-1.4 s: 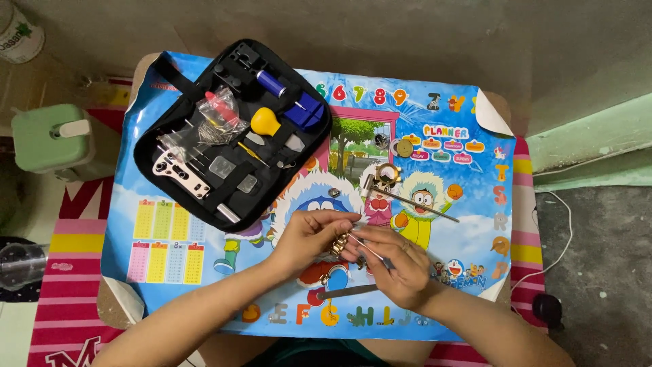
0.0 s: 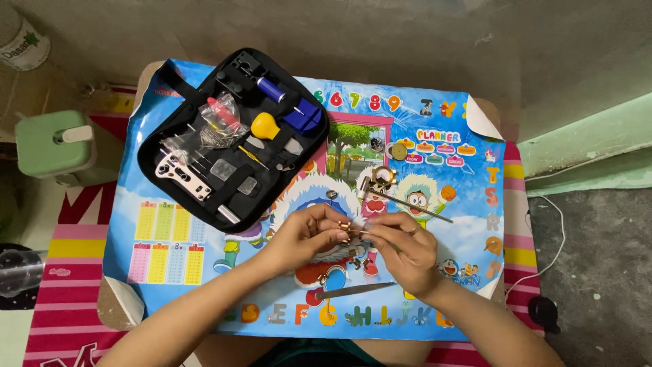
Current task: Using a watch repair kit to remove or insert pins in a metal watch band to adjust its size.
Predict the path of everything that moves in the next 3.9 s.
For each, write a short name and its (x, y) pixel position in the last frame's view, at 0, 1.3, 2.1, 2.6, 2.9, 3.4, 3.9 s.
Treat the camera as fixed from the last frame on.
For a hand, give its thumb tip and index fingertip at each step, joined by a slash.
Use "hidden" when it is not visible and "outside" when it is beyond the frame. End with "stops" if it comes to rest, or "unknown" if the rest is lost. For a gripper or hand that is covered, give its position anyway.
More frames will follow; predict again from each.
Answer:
gold metal watch band: (346, 233) (348, 255) (346, 248) (343, 242) (344, 239) (345, 230) (338, 224)
thin metal pin tool: (367, 234) hidden (371, 236) (378, 224) (382, 223) (381, 227) (378, 237)
left hand: (343, 236)/(350, 221) (353, 246)/(355, 245) (356, 240)/(355, 236) (351, 227)/(348, 221) (342, 204)/(334, 203) (353, 240)/(331, 236) (346, 229)/(333, 219)
right hand: (370, 236)/(367, 231) (362, 245)/(350, 239) (369, 235)/(359, 227) (374, 224)/(368, 218) (378, 220)/(372, 216) (377, 225)/(374, 219) (372, 228)/(368, 222)

